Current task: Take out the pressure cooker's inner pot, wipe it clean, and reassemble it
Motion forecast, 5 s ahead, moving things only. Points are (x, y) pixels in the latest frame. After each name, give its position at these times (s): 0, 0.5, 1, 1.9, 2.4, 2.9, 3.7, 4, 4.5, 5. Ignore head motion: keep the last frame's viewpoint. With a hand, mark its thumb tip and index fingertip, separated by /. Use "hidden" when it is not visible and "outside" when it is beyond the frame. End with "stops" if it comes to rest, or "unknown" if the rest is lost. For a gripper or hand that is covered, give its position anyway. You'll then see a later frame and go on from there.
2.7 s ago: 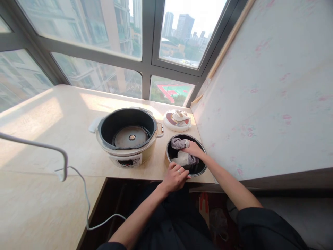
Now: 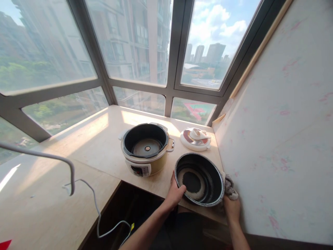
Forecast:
black and gold inner pot: (199, 180) (205, 178) (204, 169) (209, 168) (213, 175) (185, 145) (150, 126) (143, 130) (143, 134) (145, 138)
gray and white cloth: (229, 187) (242, 201) (236, 215) (220, 223) (241, 219) (215, 188) stops
right hand: (222, 191)/(224, 189) (237, 199)/(231, 192) (228, 211)/(246, 202) (227, 201)/(215, 195) (238, 197)/(236, 196) unknown

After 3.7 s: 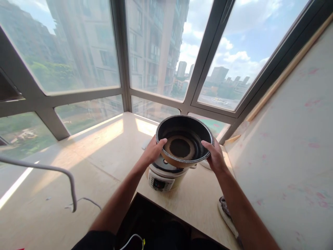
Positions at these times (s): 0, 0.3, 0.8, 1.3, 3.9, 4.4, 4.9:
black and gold inner pot: (184, 141) (175, 144) (171, 147) (170, 152) (165, 153) (166, 153) (182, 160)
pressure cooker body: (165, 174) (165, 174) (165, 174) (165, 174) (166, 169) (165, 170) (180, 178)
left hand: (165, 139)/(166, 135) (157, 137)/(159, 137) (152, 145)/(154, 145) (153, 149)/(151, 140) unknown
right hand: (202, 140)/(202, 132) (192, 145)/(191, 136) (187, 150)/(186, 145) (187, 153)/(185, 146) (193, 160)/(189, 162) (194, 161)/(191, 164) (212, 168)/(209, 172)

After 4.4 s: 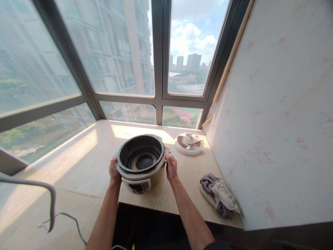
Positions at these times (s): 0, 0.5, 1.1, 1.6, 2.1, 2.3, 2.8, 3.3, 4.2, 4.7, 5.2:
black and gold inner pot: (142, 154) (159, 156) (171, 158) (171, 163) (171, 163) (171, 163) (171, 163) (171, 163) hidden hidden hidden
pressure cooker body: (142, 172) (158, 174) (171, 175) (171, 179) stops
white and maroon cooker lid: (189, 143) (189, 143) (189, 143) (189, 143) (186, 138) (185, 136) (191, 120) (180, 142) (171, 154) stops
right hand: (167, 155)/(166, 158) (185, 156)/(184, 160) (202, 155)/(200, 153) (186, 136)/(188, 133) unknown

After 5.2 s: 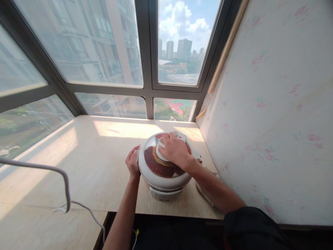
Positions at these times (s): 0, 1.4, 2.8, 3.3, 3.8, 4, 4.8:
pressure cooker body: (165, 191) (165, 191) (164, 189) (168, 192) (198, 193) (200, 189) (202, 187)
white and maroon cooker lid: (166, 158) (166, 158) (166, 156) (170, 157) (204, 161) (207, 158) (208, 158)
left hand: (136, 151)/(139, 148) (136, 151)/(139, 148) (137, 155)/(141, 155) (142, 157)/(148, 159) (174, 158)/(179, 155) (178, 156)/(183, 153) (153, 181)/(154, 179)
right hand: (159, 145)/(163, 138) (159, 152)/(161, 145) unknown

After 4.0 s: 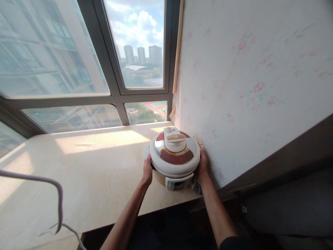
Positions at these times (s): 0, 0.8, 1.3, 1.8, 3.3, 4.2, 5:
white and maroon cooker lid: (175, 150) (176, 150) (176, 150) (176, 150) (176, 150) (176, 150) (167, 150)
left hand: (149, 154)/(156, 150) (131, 185)/(133, 184) (134, 195)/(137, 199) (131, 199)/(133, 203) (134, 193)/(137, 195) (148, 168)/(146, 158) (138, 160)/(138, 153)
right hand: (202, 147)/(193, 143) (155, 197)/(152, 195) (145, 186)/(144, 186) (147, 188)/(145, 188) (145, 188)/(146, 198) (202, 162)/(202, 155) (196, 158)/(194, 149)

